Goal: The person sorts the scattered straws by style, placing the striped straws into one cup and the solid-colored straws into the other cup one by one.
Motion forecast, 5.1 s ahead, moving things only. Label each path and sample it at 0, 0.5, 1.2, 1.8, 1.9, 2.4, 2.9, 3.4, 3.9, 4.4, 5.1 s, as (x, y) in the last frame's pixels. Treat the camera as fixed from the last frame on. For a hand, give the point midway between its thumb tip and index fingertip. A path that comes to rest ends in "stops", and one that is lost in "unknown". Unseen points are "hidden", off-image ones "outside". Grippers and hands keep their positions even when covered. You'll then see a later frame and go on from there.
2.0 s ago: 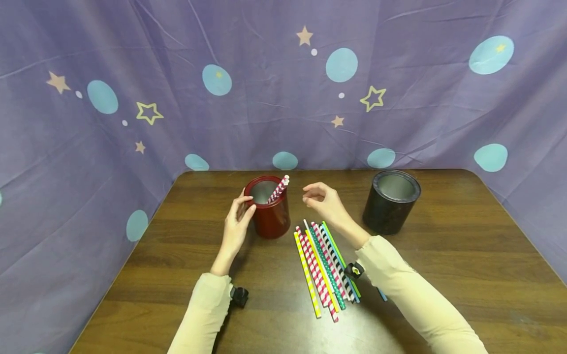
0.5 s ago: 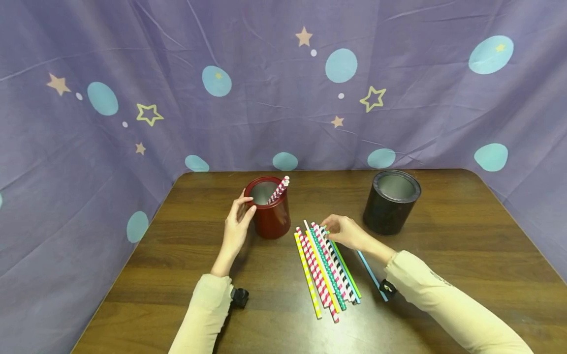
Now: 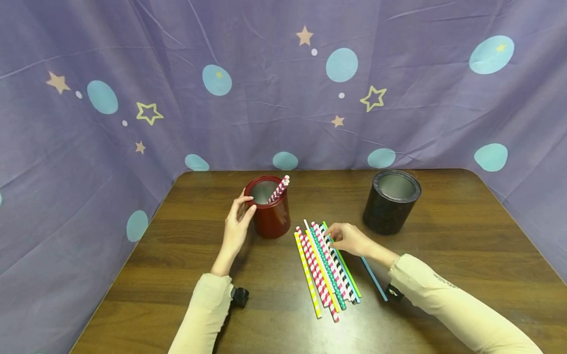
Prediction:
black-and-white striped straw: (336, 262) (336, 262) (338, 262) (341, 261) (341, 261) (342, 261) (344, 260) (343, 259) (340, 250) (334, 243) (328, 232)
green straw: (342, 259) (342, 259) (343, 259) (354, 259) (355, 259) (359, 256) stops
light blue straw: (340, 264) (340, 264) (343, 264) (346, 261) (347, 261) (353, 255) stops
right hand: (322, 240) (322, 246) (323, 248) (325, 247) (325, 246) (326, 245) (324, 248) (326, 243) (326, 234) (322, 227) (320, 217)

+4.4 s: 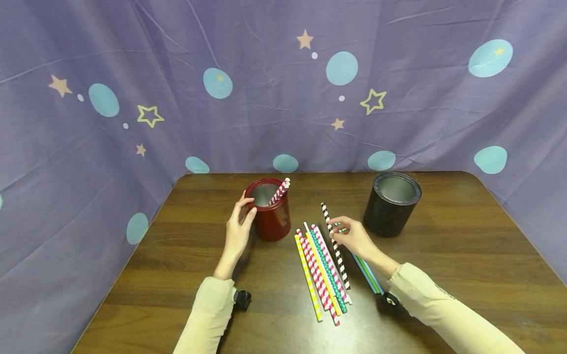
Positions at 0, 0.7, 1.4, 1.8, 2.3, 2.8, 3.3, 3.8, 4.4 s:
black-and-white striped straw: (335, 245) (329, 234) (323, 224) (319, 218) (318, 210) (318, 195) (314, 182) (304, 179) (290, 183)
right hand: (323, 230) (320, 219) (316, 207) (315, 202) (314, 199) (316, 189) (316, 177) (306, 174) (293, 175)

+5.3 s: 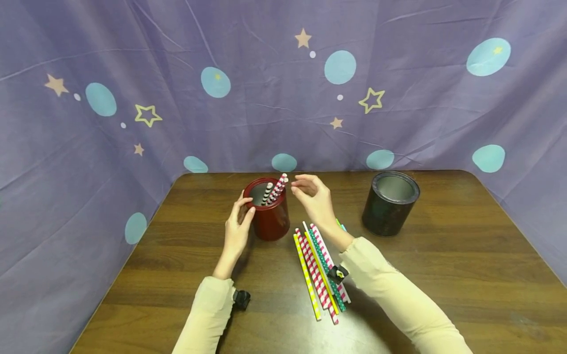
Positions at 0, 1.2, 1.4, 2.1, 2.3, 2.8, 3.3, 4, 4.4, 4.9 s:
white straw: (332, 262) (332, 262) (332, 262) (332, 262) (332, 262) (332, 262) (332, 262) (336, 260) (341, 257) (348, 254)
right hand: (288, 182) (304, 214) (305, 218) (312, 234) (312, 237) (315, 243) (314, 246) (316, 248) stops

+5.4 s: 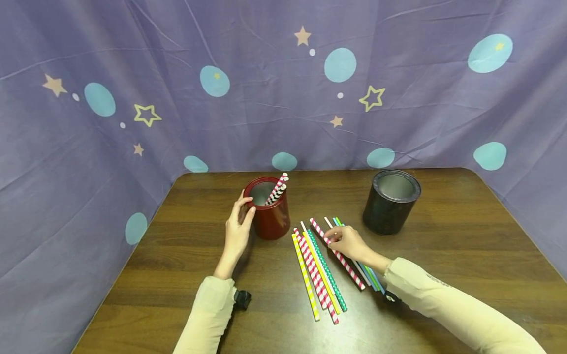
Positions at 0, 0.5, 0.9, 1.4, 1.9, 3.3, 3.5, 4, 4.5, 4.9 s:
red-and-white striped straw: (337, 254) (334, 251) (330, 248) (325, 244) (319, 235) (317, 202) (317, 195) (312, 184) (304, 178) (297, 180)
right hand: (322, 242) (321, 238) (318, 234) (315, 228) (312, 221) (315, 193) (318, 188) (317, 179) (307, 172) (300, 174)

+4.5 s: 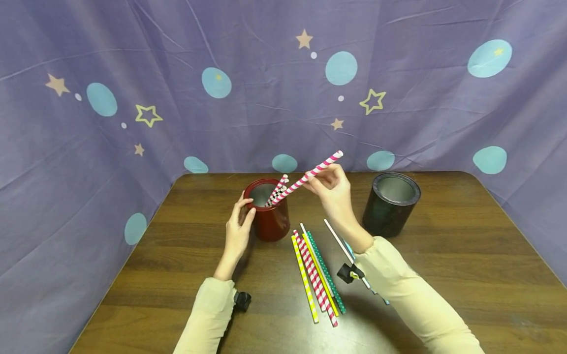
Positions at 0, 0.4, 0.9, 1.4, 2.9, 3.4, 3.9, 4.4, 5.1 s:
red-and-white striped straw: (306, 179) (298, 181) (289, 185) (271, 197) stops
right hand: (308, 174) (301, 176) (290, 179) (289, 184) (304, 229) (308, 241) (311, 248) (311, 252) (310, 254)

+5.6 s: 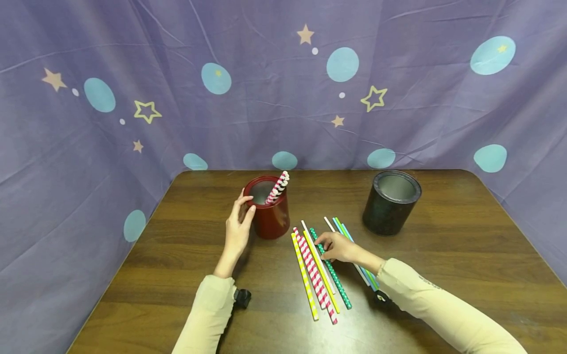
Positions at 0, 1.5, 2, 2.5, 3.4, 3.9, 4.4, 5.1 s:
teal polka-dot straw: (330, 267) (331, 262) (327, 251) (319, 238) (310, 223) (308, 212) (305, 200) (308, 186)
right hand: (312, 251) (315, 242) (315, 230) (310, 216) (305, 200) (306, 192) (305, 186) (308, 180)

